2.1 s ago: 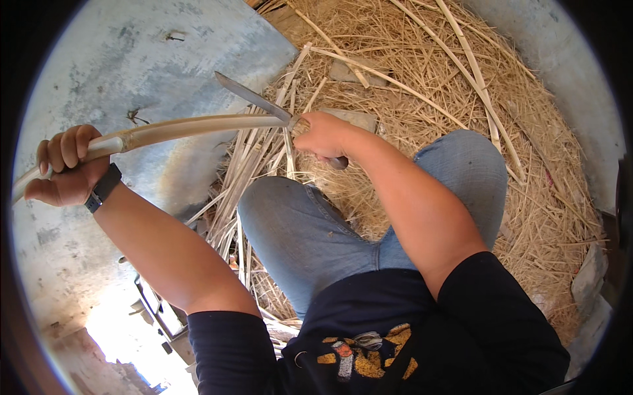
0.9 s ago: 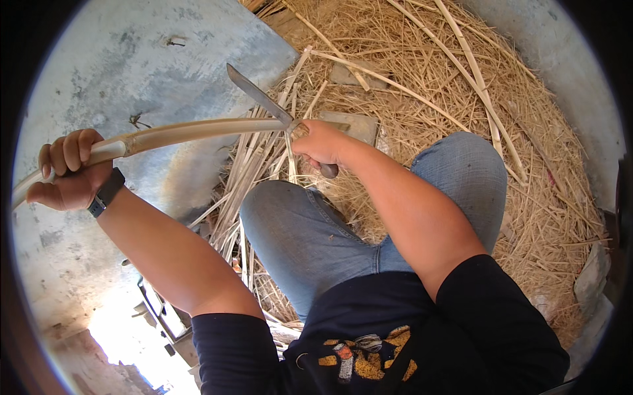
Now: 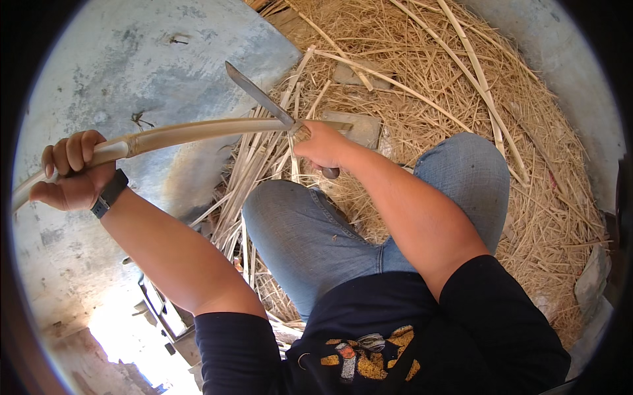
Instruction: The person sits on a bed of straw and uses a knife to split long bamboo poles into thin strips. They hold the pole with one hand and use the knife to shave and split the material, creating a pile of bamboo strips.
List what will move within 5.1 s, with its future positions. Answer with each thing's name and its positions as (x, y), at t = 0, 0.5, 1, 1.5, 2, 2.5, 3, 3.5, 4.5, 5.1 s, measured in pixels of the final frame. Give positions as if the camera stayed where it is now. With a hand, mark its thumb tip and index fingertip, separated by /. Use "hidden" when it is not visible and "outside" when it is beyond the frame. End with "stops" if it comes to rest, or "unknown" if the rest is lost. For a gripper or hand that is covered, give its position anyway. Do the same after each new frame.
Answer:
large knife with wooden handle: (280, 114) (276, 117) (289, 115) (309, 120) (309, 119) (301, 117) (316, 120) (313, 123) (286, 120) (306, 123)
left hand: (33, 205)/(54, 175) (33, 205)/(54, 176) (35, 197)/(56, 173) (36, 185)/(52, 173) (36, 181)/(53, 169) (40, 180)/(55, 171) (42, 160)/(56, 153) (38, 135)/(58, 135) (40, 137)/(60, 136) (46, 132)/(62, 140)
right hand: (294, 150)/(294, 137) (292, 155)/(291, 138) (302, 153)/(304, 139) (313, 152)/(322, 134) (313, 151)/(324, 140) (308, 152)/(316, 140) (316, 155)/(322, 141) (316, 159)/(321, 148) (302, 156)/(309, 139) (313, 157)/(320, 144)

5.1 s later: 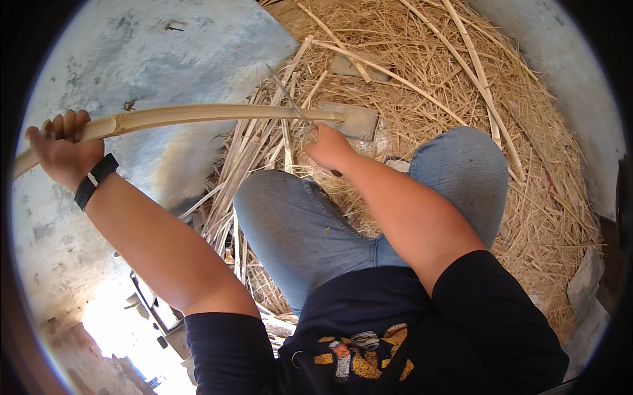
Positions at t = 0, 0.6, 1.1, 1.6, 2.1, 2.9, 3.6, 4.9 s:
long split bamboo strip: (179, 115) (176, 117) (176, 124) (175, 129) (177, 125) (178, 117) (165, 121) (179, 125)
large knife with wooden handle: (300, 114) (289, 113) (284, 109) (286, 109) (268, 109) (280, 103) (252, 111) (256, 133)
left hand: (36, 125)/(51, 132) (33, 142)/(48, 140) unknown
right hand: (306, 148)/(314, 135) (298, 145)/(302, 137) (300, 140)/(299, 128) (304, 142)/(301, 130) (288, 145)/(280, 125) (294, 137)/(294, 129) (280, 144)/(275, 122) (279, 164)/(278, 146)

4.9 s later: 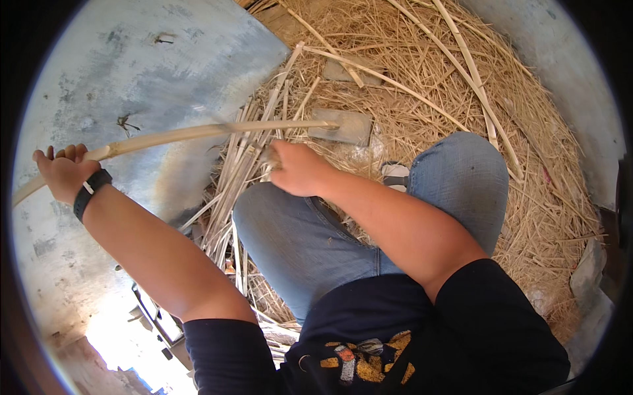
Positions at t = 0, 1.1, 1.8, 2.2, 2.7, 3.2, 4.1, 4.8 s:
long split bamboo strip: (175, 135) (173, 145) (177, 148) (180, 145) (175, 154) (178, 149) (173, 132) (176, 133)
large knife with wooden handle: (253, 141) (301, 127) (310, 129) (328, 131) (324, 132) (306, 133) (273, 136) (311, 138)
left hand: (43, 153)/(55, 146) (39, 194)/(57, 179) (44, 231)/(59, 208) (43, 221)/(61, 203) (44, 218)/(64, 202) (42, 208)/(62, 195) (49, 152)/(54, 155) (47, 149)/(66, 153)
right hand: (278, 173)/(277, 154) (303, 161)/(303, 147) (309, 157)/(313, 148) (319, 159)/(324, 149) (324, 154)/(328, 157) (308, 161)/(307, 153) (285, 166)/(284, 152) (307, 160)/(311, 150)

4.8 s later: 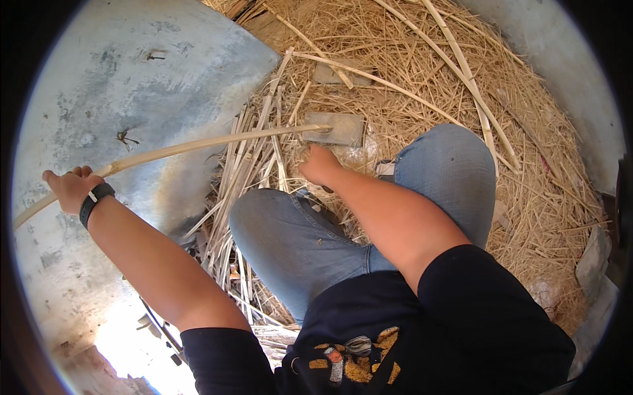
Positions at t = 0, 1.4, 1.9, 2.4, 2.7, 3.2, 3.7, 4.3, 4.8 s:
long split bamboo strip: (171, 150) (171, 154) (170, 149) (168, 158) (171, 153) (175, 165) (176, 173) (174, 168) (173, 163)
large knife with wooden handle: (300, 144) (253, 147) (270, 124) (283, 126) (281, 123) (318, 137) (275, 150) (306, 146) (293, 137)
left hand: (51, 173)/(69, 175) (46, 180)/(59, 177) (37, 225)/(54, 202) (42, 237)/(58, 213) (44, 241)/(58, 212) (53, 254)/(63, 227) (62, 256)/(75, 236) (51, 229)/(69, 224) (47, 218)/(65, 217)
right hand: (297, 166)/(301, 156) (273, 176)/(273, 155) (290, 154)/(285, 137) (291, 155)/(292, 147) (292, 156)/(291, 148) (312, 162)/(315, 149) (287, 176)/(288, 159) (299, 174)/(304, 162) (295, 167)/(300, 158)

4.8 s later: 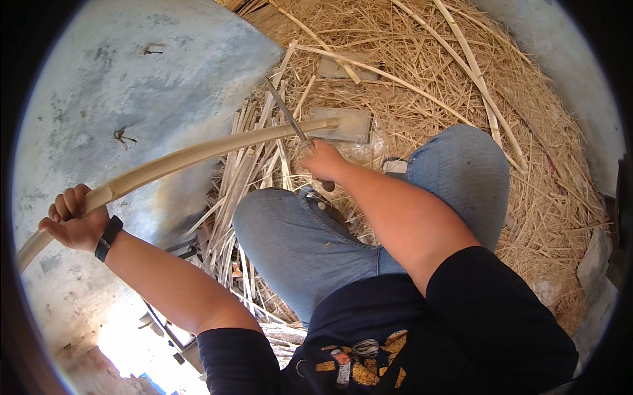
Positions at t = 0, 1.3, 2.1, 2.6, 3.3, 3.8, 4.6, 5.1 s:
long split bamboo strip: (173, 161) (136, 203) (247, 88) (269, 82) (266, 88) (204, 102) (196, 95) (186, 71)
large knife with wooden handle: (300, 132) (211, 53) (326, 5) outside (343, 7) (203, 107) (204, 155) (222, 203)
left hand: (41, 225)/(61, 222) (104, 355)/(116, 342) (131, 263)/(145, 234) (174, 250)/(204, 254) (209, 255)/(190, 247) (198, 268)/(198, 272) (191, 279)/(190, 287) (195, 257)/(197, 275)
right hand: (302, 163)/(306, 154) (206, 115)/(216, 104) (290, 51)/(294, 46) (310, 33)/(309, 27) (303, 36)/(294, 31) (281, 121)/(277, 99) (279, 121)/(271, 107) (279, 147)/(271, 145)

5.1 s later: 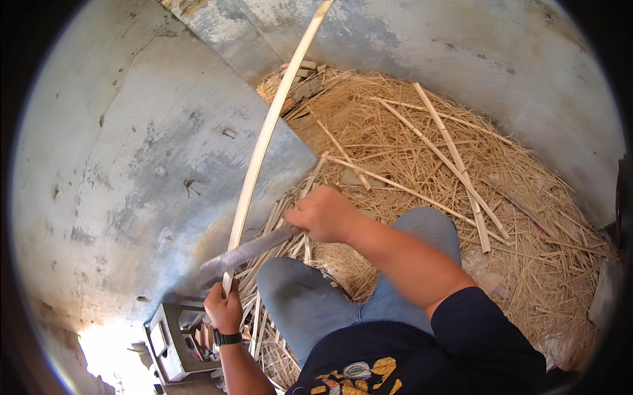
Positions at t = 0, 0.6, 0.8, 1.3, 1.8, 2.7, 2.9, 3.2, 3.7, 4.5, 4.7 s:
long split bamboo strip: (257, 160) (257, 172) (251, 171) (270, 194) (277, 205) (259, 209) (258, 195) (256, 204) (266, 203) (276, 203) (278, 199)
large knife with wooden handle: (267, 242) (265, 217) (277, 183) (275, 204) (274, 216) (303, 130) (274, 198) (312, 135) (294, 157) (285, 170) (279, 205)
left hand: (230, 282)/(226, 297) (229, 292)/(224, 306) (223, 301)/(218, 312) (225, 303)/(217, 316) (215, 328)/(210, 333) (210, 337)/(208, 340) (217, 333)/(214, 336) (216, 329)/(212, 334) (222, 320)/(217, 326) (232, 317)/(224, 327) (235, 321)/(223, 330)
right hand: (307, 218)/(303, 215) (312, 218)/(307, 208) (317, 198)/(314, 187) (324, 200)/(323, 191) (328, 202)/(320, 194) (341, 175)/(338, 165) (322, 206)/(314, 197) (340, 175)/(336, 165) (336, 186)/(332, 176) (327, 195)/(323, 183) (329, 202)/(323, 193)

